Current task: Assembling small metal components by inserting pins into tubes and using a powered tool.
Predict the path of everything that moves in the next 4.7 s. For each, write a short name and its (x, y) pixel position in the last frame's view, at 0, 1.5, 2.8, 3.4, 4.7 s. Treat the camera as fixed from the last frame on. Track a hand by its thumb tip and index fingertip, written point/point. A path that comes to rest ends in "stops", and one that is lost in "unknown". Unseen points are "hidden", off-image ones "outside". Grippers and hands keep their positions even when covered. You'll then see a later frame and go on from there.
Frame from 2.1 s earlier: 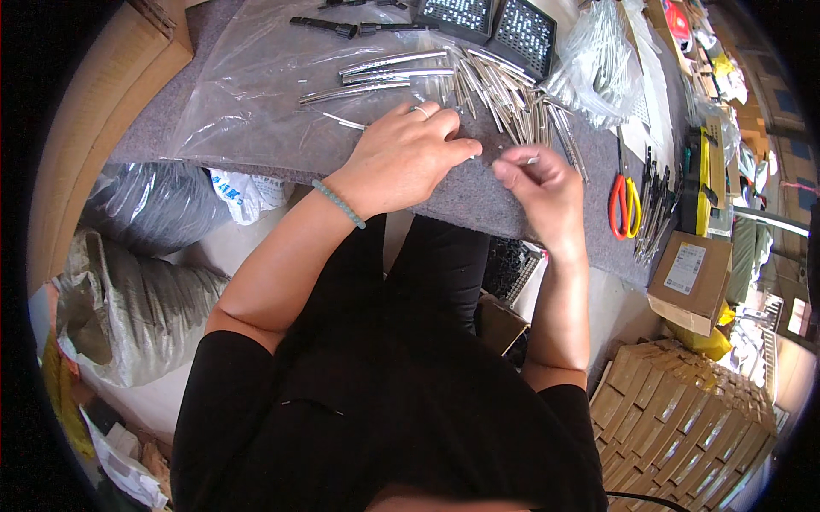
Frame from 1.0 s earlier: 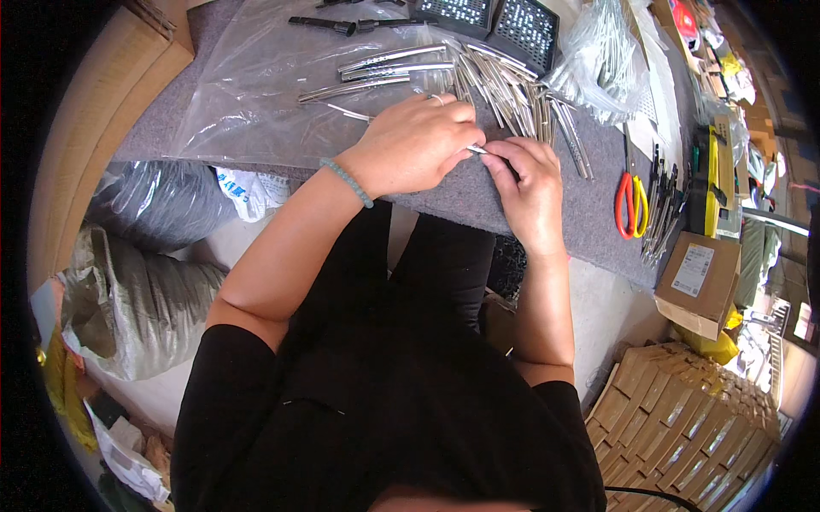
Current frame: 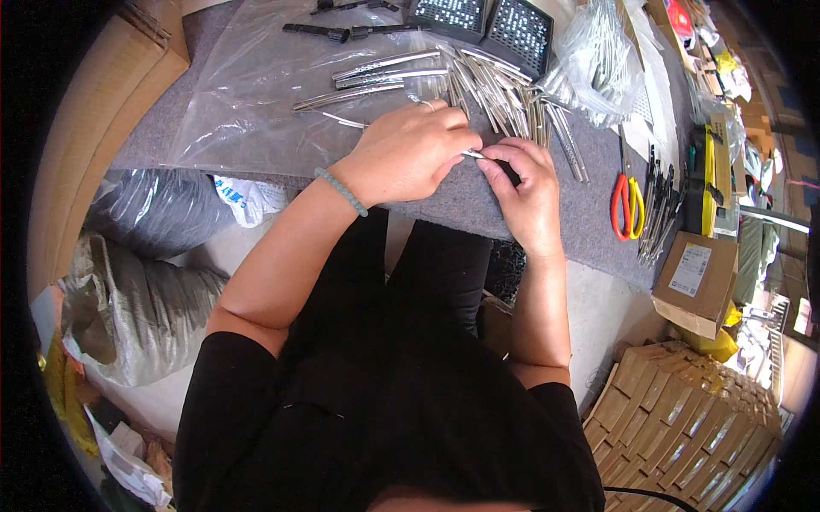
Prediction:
blue electric screwdriver: hidden outside outside (607, 90) (654, 31)
silver metal tube with pin: (466, 152) (415, 154) (414, 148) stops
left hand: (455, 159)/(471, 146) (447, 176)/(469, 162) (448, 170)/(466, 156) (450, 168)/(459, 155) (449, 171)/(465, 160)

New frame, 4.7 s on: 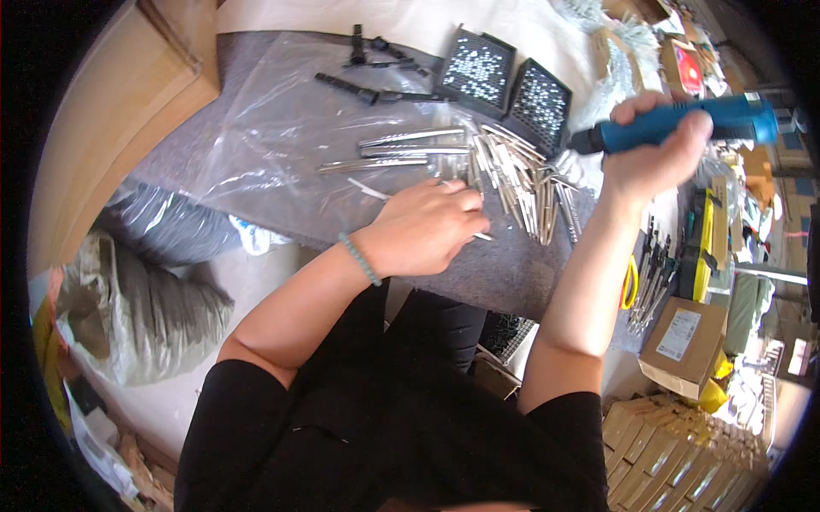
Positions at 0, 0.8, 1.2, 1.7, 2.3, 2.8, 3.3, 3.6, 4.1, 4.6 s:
blue electric screwdriver: (673, 125) (624, 73) (642, 112) (616, 186) (597, 176) (595, 169) (586, 158) (605, 150) (727, 56) (683, 56)
silver metal tube with pin: (429, 215) (429, 226) (435, 207) (434, 198) (433, 202) (435, 203) (436, 204) (435, 202) (436, 187) (444, 158)
black plastic sleeve: (348, 87) (348, 87) (348, 87) (348, 87) (348, 87) (348, 87) (348, 87) (348, 87) (361, 84) (357, 130)
left hand: (462, 241)/(479, 232) (459, 244)/(474, 237) (472, 234)/(470, 227) (466, 220)/(473, 205) (466, 222)/(473, 211) (465, 223)/(472, 211) (465, 223)/(471, 211) (467, 224)/(470, 213) (354, 91)/(359, 73) (343, 154)/(346, 140)
right hand: (696, 116)/(669, 90) (632, 56)/(623, 62) (696, 92)/(659, 70) (675, 180)/(617, 121) (645, 171)/(589, 122) (635, 171)/(576, 121) (632, 180)/(556, 108) (639, 169)/(586, 100) (706, 47)/(709, 49) (443, 196)/(450, 167)

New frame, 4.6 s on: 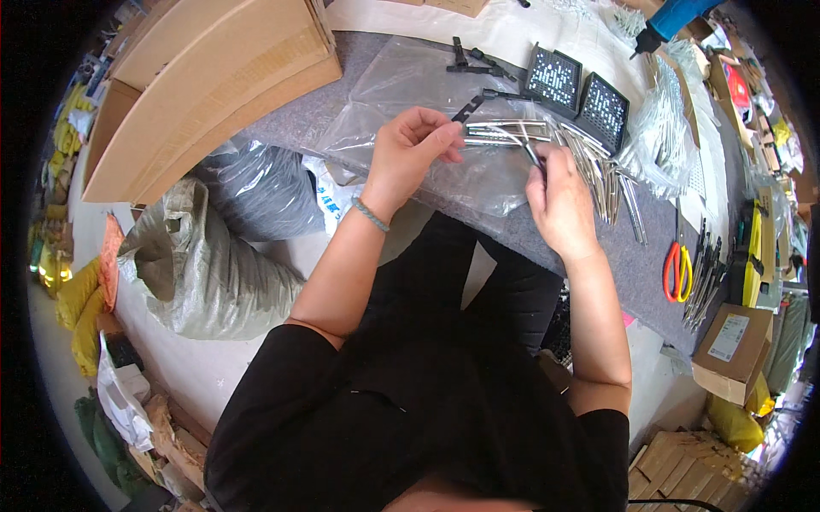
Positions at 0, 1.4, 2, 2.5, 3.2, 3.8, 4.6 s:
silver metal tube with pin: (527, 147) (531, 234) (548, 224) (543, 223) (546, 241) (546, 234) (536, 199)
black plastic sleeve: (466, 111) (478, 139) (487, 146) (501, 153) (496, 150) (508, 151) (503, 144)
left hand: (453, 130)/(453, 122) (475, 149)/(491, 129) (484, 156)/(501, 136) (506, 180)/(519, 148) (511, 175)/(517, 138) (522, 180)/(530, 146) (509, 163)/(524, 158)
right hand: (529, 172)/(534, 149) (514, 225)/(513, 206) (526, 208)/(524, 196) (523, 206)/(520, 194) (549, 190)/(536, 188) (543, 184)/(530, 186) (526, 191)/(530, 179)

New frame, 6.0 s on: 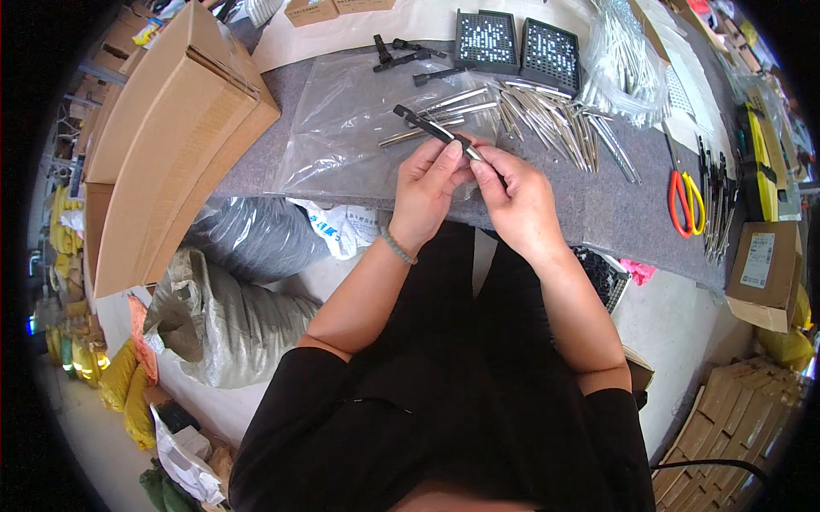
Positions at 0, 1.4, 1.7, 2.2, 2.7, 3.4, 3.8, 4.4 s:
silver metal tube with pin: (488, 166) (470, 158) (469, 157) (475, 155) (716, 218) hidden hidden hidden
black plastic sleeve: (433, 131) (431, 129) (426, 129) (439, 128) (717, 172) hidden hidden hidden
left hand: (451, 147)/(473, 140) (451, 153)/(470, 137) (447, 152)/(466, 135) (459, 156)/(479, 141) (463, 153)/(485, 147) (414, 88)/(412, 79) (418, 100)/(414, 84) (522, 131)/(536, 132)
right hand: (478, 166)/(477, 153) (470, 168)/(480, 148) (468, 170)/(481, 147) (476, 170)/(490, 168) (701, 197)/(713, 182) (636, 81)/(631, 72) (624, 77)/(629, 75) (599, 114)/(586, 112)

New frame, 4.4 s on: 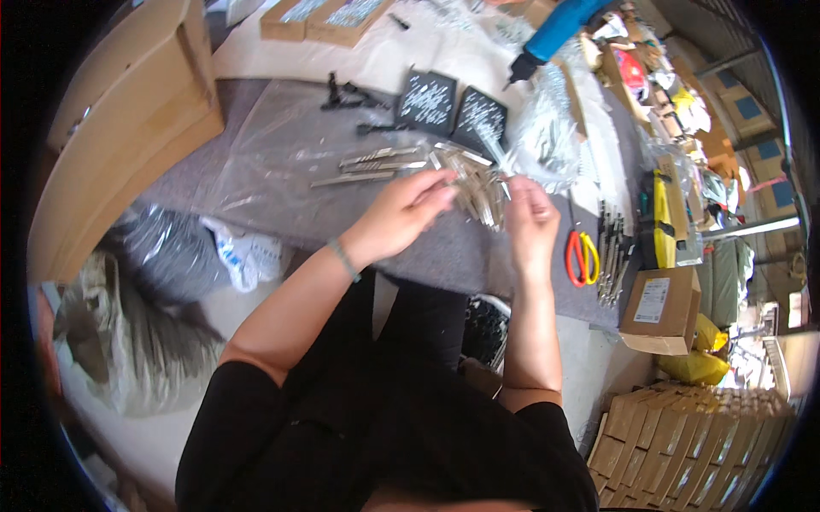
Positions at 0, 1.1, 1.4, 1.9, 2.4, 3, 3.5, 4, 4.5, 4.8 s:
perforated silver metal tube: (381, 155) (390, 152) (399, 143) (406, 157) (421, 185) (406, 177) (409, 189) (409, 193) (409, 193) (402, 191)
thin metal pin: (498, 160) (488, 196) (483, 201) (472, 211) (462, 213) (441, 210) (435, 209) (408, 193) (404, 191) (397, 190)
left hand: (447, 192)/(458, 194) (386, 155)/(386, 147) (375, 151)/(372, 145) (376, 159)/(386, 145) (382, 181)/(401, 166) (405, 183)/(412, 173) (408, 184)/(411, 182) (411, 192)/(416, 189) (412, 191)/(413, 186) (406, 184)/(404, 181)
right hand: (515, 183)/(503, 180) (489, 213)/(487, 210) (488, 213)/(488, 209) (473, 222)/(473, 218) (453, 215)/(453, 210) (429, 224)/(440, 194) (446, 231)/(451, 219) (433, 236)/(453, 205) (433, 231)/(442, 208) (432, 232)/(440, 211)

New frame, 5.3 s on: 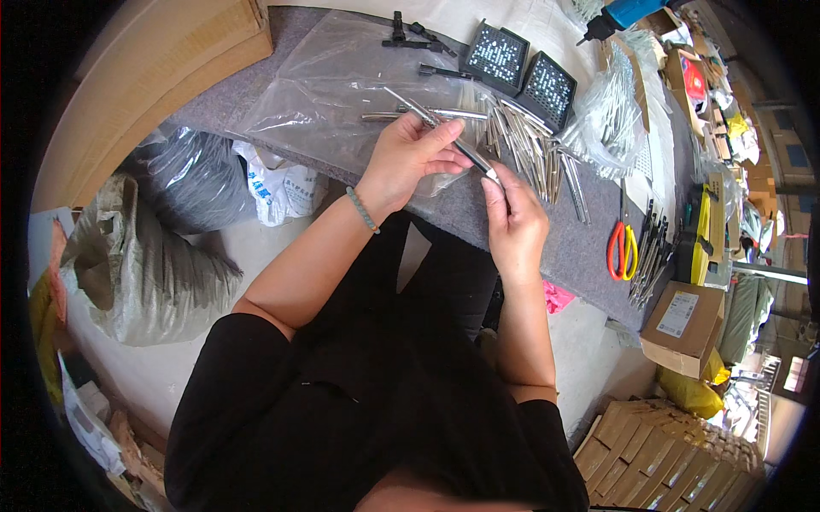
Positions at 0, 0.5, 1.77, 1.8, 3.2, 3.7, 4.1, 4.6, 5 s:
perforated silver metal tube: (451, 137) (465, 146) (461, 151) (461, 151) (460, 164) (499, 187) (485, 190) stops
thin metal pin: (442, 129) (446, 120) (453, 145) (453, 146) (447, 153) (420, 143) (399, 136) stops
left hand: (454, 124)/(457, 129) (472, 141)/(472, 133) (454, 141)/(462, 135) (454, 140)/(461, 135) (457, 161)/(471, 149) (500, 183)/(505, 161) (474, 198)/(478, 186) (477, 193)/(483, 179) (475, 192)/(481, 178)
right hand: (483, 184)/(495, 169) (475, 188)/(483, 181) (490, 209)/(511, 178) (492, 210)/(510, 181) (491, 204)/(500, 196) (501, 204)/(516, 195) (488, 204)/(499, 193) (491, 196)/(500, 185) (490, 196)/(500, 183)

